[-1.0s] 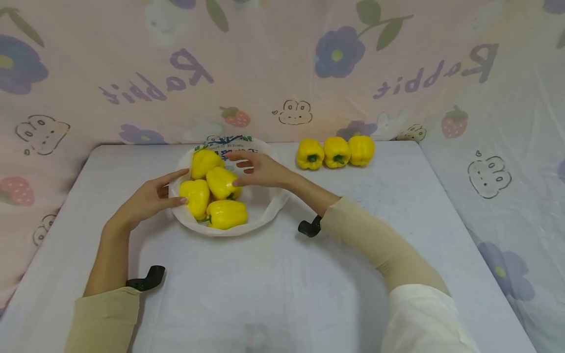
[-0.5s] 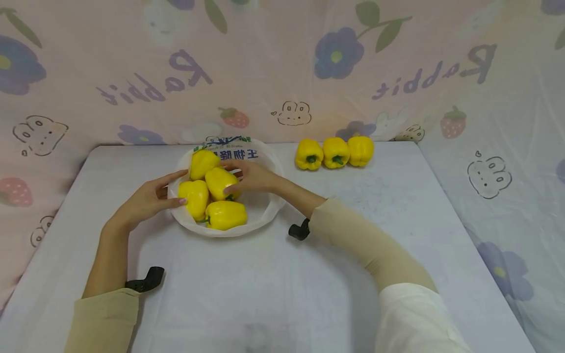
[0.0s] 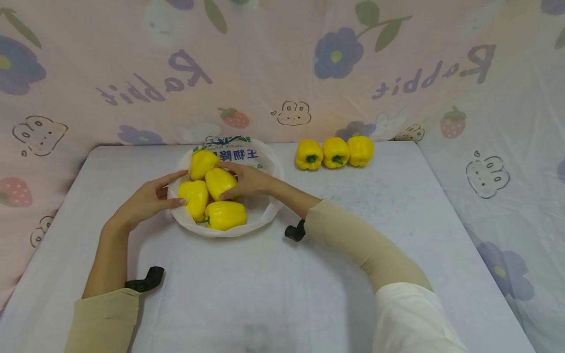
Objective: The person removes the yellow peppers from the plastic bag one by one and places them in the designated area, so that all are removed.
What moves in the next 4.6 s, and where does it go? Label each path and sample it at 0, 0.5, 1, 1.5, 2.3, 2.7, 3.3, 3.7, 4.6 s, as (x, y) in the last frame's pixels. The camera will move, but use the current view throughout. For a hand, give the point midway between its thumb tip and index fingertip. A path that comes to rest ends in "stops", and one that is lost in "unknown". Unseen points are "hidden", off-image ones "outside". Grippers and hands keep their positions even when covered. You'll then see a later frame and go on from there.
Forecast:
yellow bell pepper: (221, 183) (222, 181) (229, 172) (242, 163) (283, 159) (300, 164) (314, 173) (317, 179) (314, 180)
right hand: (217, 181) (218, 179) (226, 167) (239, 159) (280, 153) (298, 156) (315, 165) (317, 173) (320, 169)

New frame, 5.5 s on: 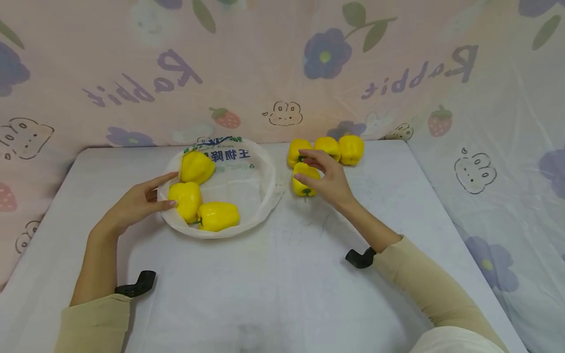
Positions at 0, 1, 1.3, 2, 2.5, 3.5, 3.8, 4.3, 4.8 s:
yellow bell pepper: (219, 216) (219, 216) (219, 216) (219, 216) (217, 215) (222, 210) (229, 204) (249, 183) (277, 169)
right hand: (301, 165) (249, 182) (235, 189) (214, 206) (208, 215) (212, 209) (220, 200) (242, 178) (271, 163)

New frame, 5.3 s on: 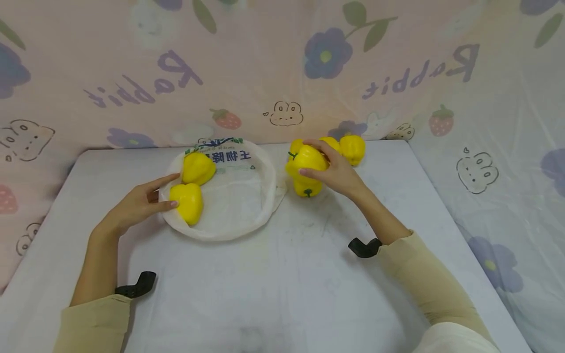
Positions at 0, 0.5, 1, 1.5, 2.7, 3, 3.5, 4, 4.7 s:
yellow bell pepper: (307, 163) (329, 163) (336, 166) (336, 174) (335, 179) stops
right hand: (304, 156) (328, 152) (338, 154) (338, 163) (327, 152) (313, 150) (284, 156) (249, 165) (210, 182)

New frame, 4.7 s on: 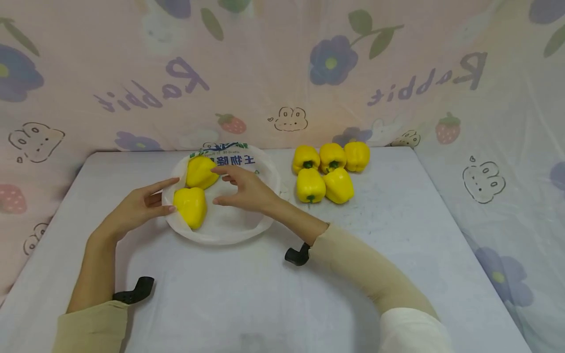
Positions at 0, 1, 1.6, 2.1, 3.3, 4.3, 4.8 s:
yellow bell pepper: (190, 207) (190, 207) (190, 204) (195, 201) (233, 182) (274, 165) (298, 161)
right hand: (214, 186) (195, 203) (191, 203) (198, 200) (237, 180) (279, 162) (305, 158)

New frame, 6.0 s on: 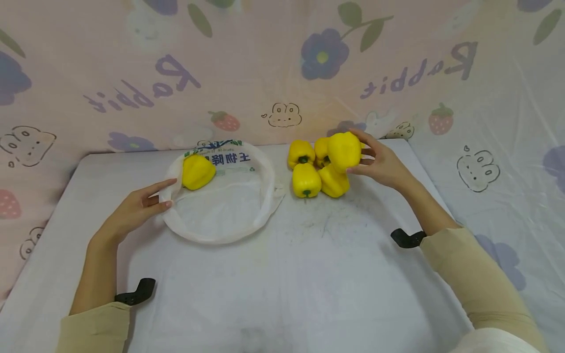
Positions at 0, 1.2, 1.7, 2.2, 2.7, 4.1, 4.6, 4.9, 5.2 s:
yellow bell pepper: (344, 151) (358, 170) (358, 175) stops
right hand: (352, 149) (367, 168) (365, 174) (365, 171) (367, 162) (301, 150) (268, 156) (251, 159) (238, 161)

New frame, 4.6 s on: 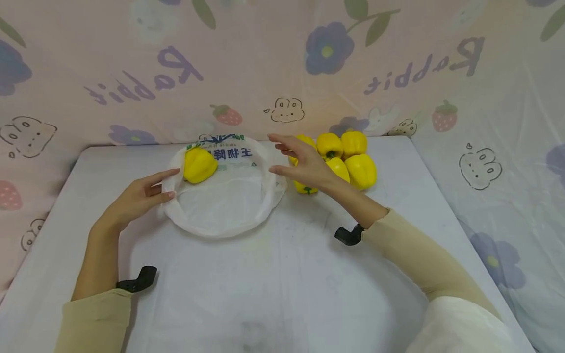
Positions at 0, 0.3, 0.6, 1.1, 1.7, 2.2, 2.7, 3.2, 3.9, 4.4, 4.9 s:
yellow bell pepper: (200, 166) (200, 166) (200, 166) (200, 166) (200, 166) (197, 164) (197, 162) (197, 162) (199, 163) (205, 162) (219, 153)
right hand: (271, 152) (253, 154) (240, 156) (224, 160) (204, 163) (197, 162) (196, 161) (198, 163) (200, 161) (205, 160) (220, 150)

